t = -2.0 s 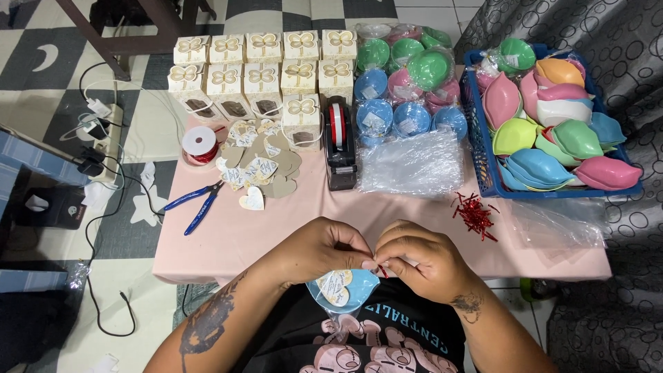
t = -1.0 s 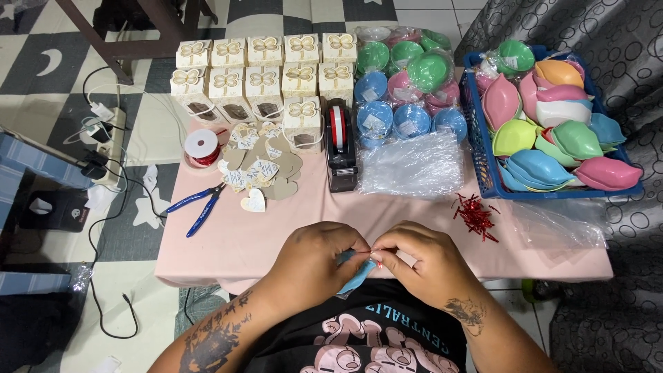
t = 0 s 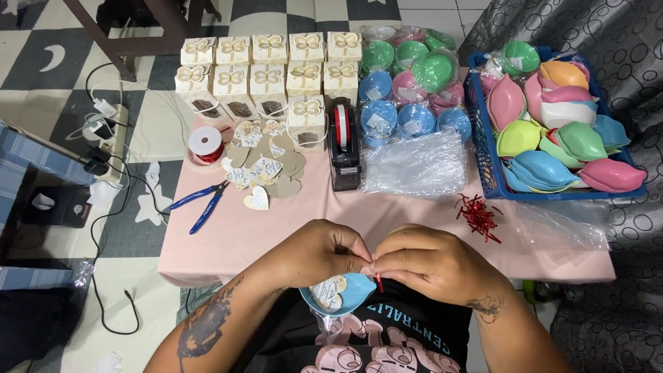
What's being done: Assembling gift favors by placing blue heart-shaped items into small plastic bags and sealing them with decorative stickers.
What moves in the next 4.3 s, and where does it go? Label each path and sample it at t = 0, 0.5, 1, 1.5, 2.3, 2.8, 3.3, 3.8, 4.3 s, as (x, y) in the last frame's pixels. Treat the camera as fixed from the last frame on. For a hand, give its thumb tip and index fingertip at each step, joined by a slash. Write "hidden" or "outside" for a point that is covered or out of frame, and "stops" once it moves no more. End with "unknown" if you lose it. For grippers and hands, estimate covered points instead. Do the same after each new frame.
bagged blue leaf dish with heart tag: (340, 293) (340, 296) (338, 299) (340, 297) (350, 290) (355, 289) (355, 291) (369, 287) (370, 273)
red twist tie: (379, 281) (382, 285) (383, 293) (383, 292) (388, 276) (389, 270) (386, 263) (385, 253) (381, 246)
left hand: (370, 266)/(373, 265) (375, 274)/(378, 270) (374, 282)/(379, 277) (376, 283)/(380, 277) (379, 262)/(384, 264) (383, 260)/(387, 260) (382, 261)/(385, 258) (379, 259)/(377, 255) (379, 250)/(369, 249)
right hand: (380, 275)/(370, 265) (382, 270)/(379, 268) (389, 280)/(380, 273) (387, 283)/(385, 276) (392, 269)/(395, 264) (392, 265)/(398, 259) (388, 267)/(395, 259) (391, 256)/(396, 253) (389, 246)/(388, 240)

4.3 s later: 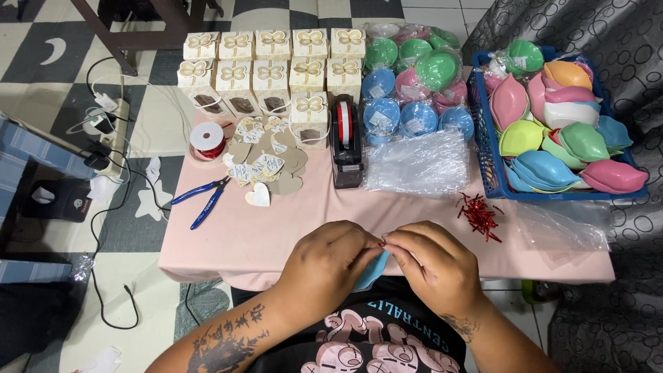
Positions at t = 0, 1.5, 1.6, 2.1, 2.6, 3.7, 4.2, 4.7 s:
bagged blue leaf dish with heart tag: (372, 270) (374, 262) (372, 266) (366, 263) (369, 258) (398, 281) (378, 233) (394, 238)
red twist tie: (382, 243) (386, 239) (384, 237) (376, 226) (372, 226) hidden hidden hidden
left hand: (380, 247)/(371, 247) (380, 243)/(383, 235) (380, 243)/(385, 235) (368, 233)/(373, 226) (367, 228)/(369, 228) (368, 249)/(360, 248) (345, 209)/(341, 211) (351, 232)/(354, 224)
right hand: (391, 244)/(389, 238) (395, 243)/(395, 242) (393, 243)/(393, 241) (382, 239)/(384, 222) (382, 234)/(379, 224) (379, 241)/(367, 236) (385, 239)/(393, 199) (396, 235)/(388, 201)

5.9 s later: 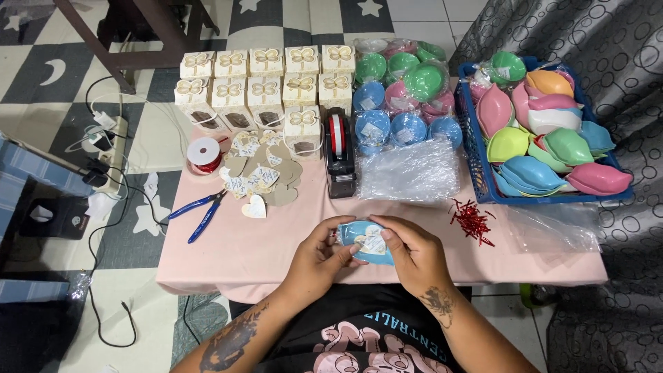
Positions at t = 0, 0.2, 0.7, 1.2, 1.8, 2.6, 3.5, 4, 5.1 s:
bagged blue leaf dish with heart tag: (368, 242) (356, 240) (390, 224) (558, 88) (523, 102) (506, 111) stops
red twist tie: (336, 237) (325, 234) (363, 223) hidden hidden hidden hidden hidden hidden
clear plastic bag: hidden hidden hidden hidden hidden hidden (408, 162) (421, 157) (358, 222)
left hand: (356, 248)/(353, 217) (345, 243)/(345, 224) (329, 241)/(337, 219) (321, 233)/(332, 224) (320, 232)/(332, 225) (321, 232)/(333, 224) (322, 233)/(334, 225) (352, 256)/(365, 242) (345, 221)/(356, 223)
right hand: (385, 230)/(373, 216) (372, 243)/(361, 217) (410, 221)/(400, 202) (591, 86)/(591, 68) (547, 87)/(564, 100) (525, 177)/(524, 177) (441, 158)/(444, 159) (460, 159)/(467, 156) (524, 176)/(528, 181)

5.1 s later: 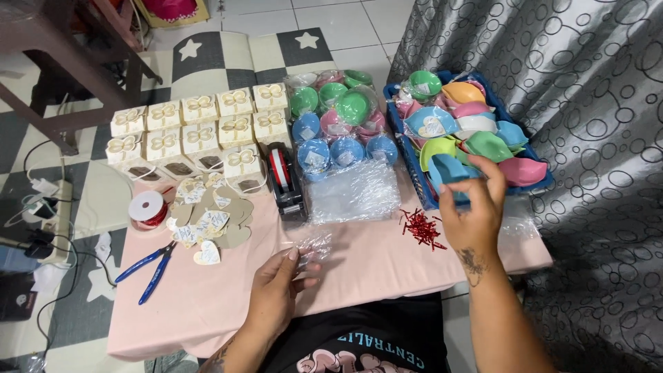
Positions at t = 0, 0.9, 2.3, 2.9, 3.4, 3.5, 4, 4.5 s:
blue leaf-shaped dish: (454, 174) (330, 251) (347, 244) (342, 249) (322, 257) (317, 257) (286, 262) (308, 244)
clear plastic bag: (309, 252) (279, 255) (270, 243) (271, 243) (298, 256) (296, 257) (277, 264) (298, 245)
left hand: (295, 253)/(308, 252) (284, 255)/(297, 250) (272, 244)/(285, 252) (270, 243)/(284, 249) (304, 259)/(305, 245) (305, 261)/(304, 244) (307, 263)/(315, 266) (282, 277)/(285, 241)
right hand: (445, 184)/(450, 188) (333, 247)/(332, 225) (360, 237)/(362, 220) (363, 239)/(358, 227) (334, 250)/(341, 237) (327, 249)/(333, 239) (323, 258)/(320, 252) (342, 232)/(343, 231)

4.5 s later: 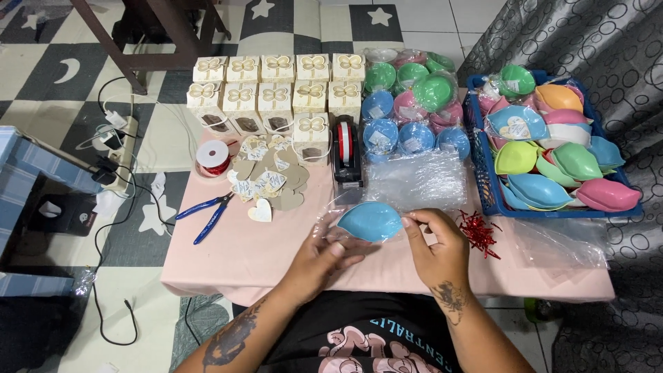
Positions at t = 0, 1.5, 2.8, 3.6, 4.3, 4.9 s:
blue leaf-shaped dish: (370, 222) (342, 244) (342, 235) (338, 233) (339, 240) (354, 243)
clear plastic bag: (359, 221) (346, 240) (360, 227) (350, 229) (351, 234) (358, 234)
heart-shaped paper tag: (260, 211) hidden (397, 219) (366, 228) (358, 237) (350, 246)
left hand: (343, 248)/(344, 215) (267, 215)/(268, 199) (321, 225)/(342, 212) (317, 221)/(324, 210) (343, 237)/(330, 213) (336, 248)/(336, 231)
right hand: (408, 217)/(408, 216) (373, 227)/(370, 216) (417, 217)/(411, 222) (382, 232)/(380, 233) (377, 238)/(380, 232) (390, 225)/(384, 224)

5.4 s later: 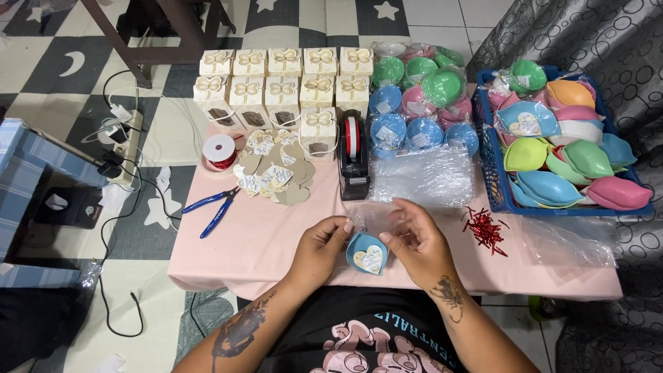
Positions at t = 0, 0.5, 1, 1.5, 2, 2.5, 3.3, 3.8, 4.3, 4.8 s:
blue leaf-shaped dish: (367, 254) (367, 259) (364, 257) (361, 265) (356, 272) (357, 277) (344, 289) (344, 280) (353, 278) (352, 267)
clear plastic bag: (368, 238) (368, 247) (366, 246) (366, 250) (362, 260) (360, 266) (350, 277) (349, 268) (355, 270) (354, 263)
heart-shaped paper tag: (368, 259) (367, 264) (359, 261) (355, 269) (351, 280) (352, 281) (341, 292) (342, 282) (351, 280) (348, 270)
left hand: (350, 225)/(357, 227) (360, 225)/(367, 225) (361, 232)/(364, 235) (364, 235)/(365, 242) (372, 255)/(367, 248) (373, 248)/(375, 257) (373, 269)/(374, 276) (374, 260)/(372, 265) (377, 254)/(377, 255) (365, 239)/(378, 243)
right hand: (384, 235)/(397, 202) (387, 232)/(384, 226) (384, 235)/(380, 229) (370, 247)/(370, 212) (377, 237)/(372, 231) (375, 241)/(368, 233) (372, 249)/(367, 242) (376, 241)/(368, 218) (370, 238)/(364, 235) (382, 238)/(374, 237)

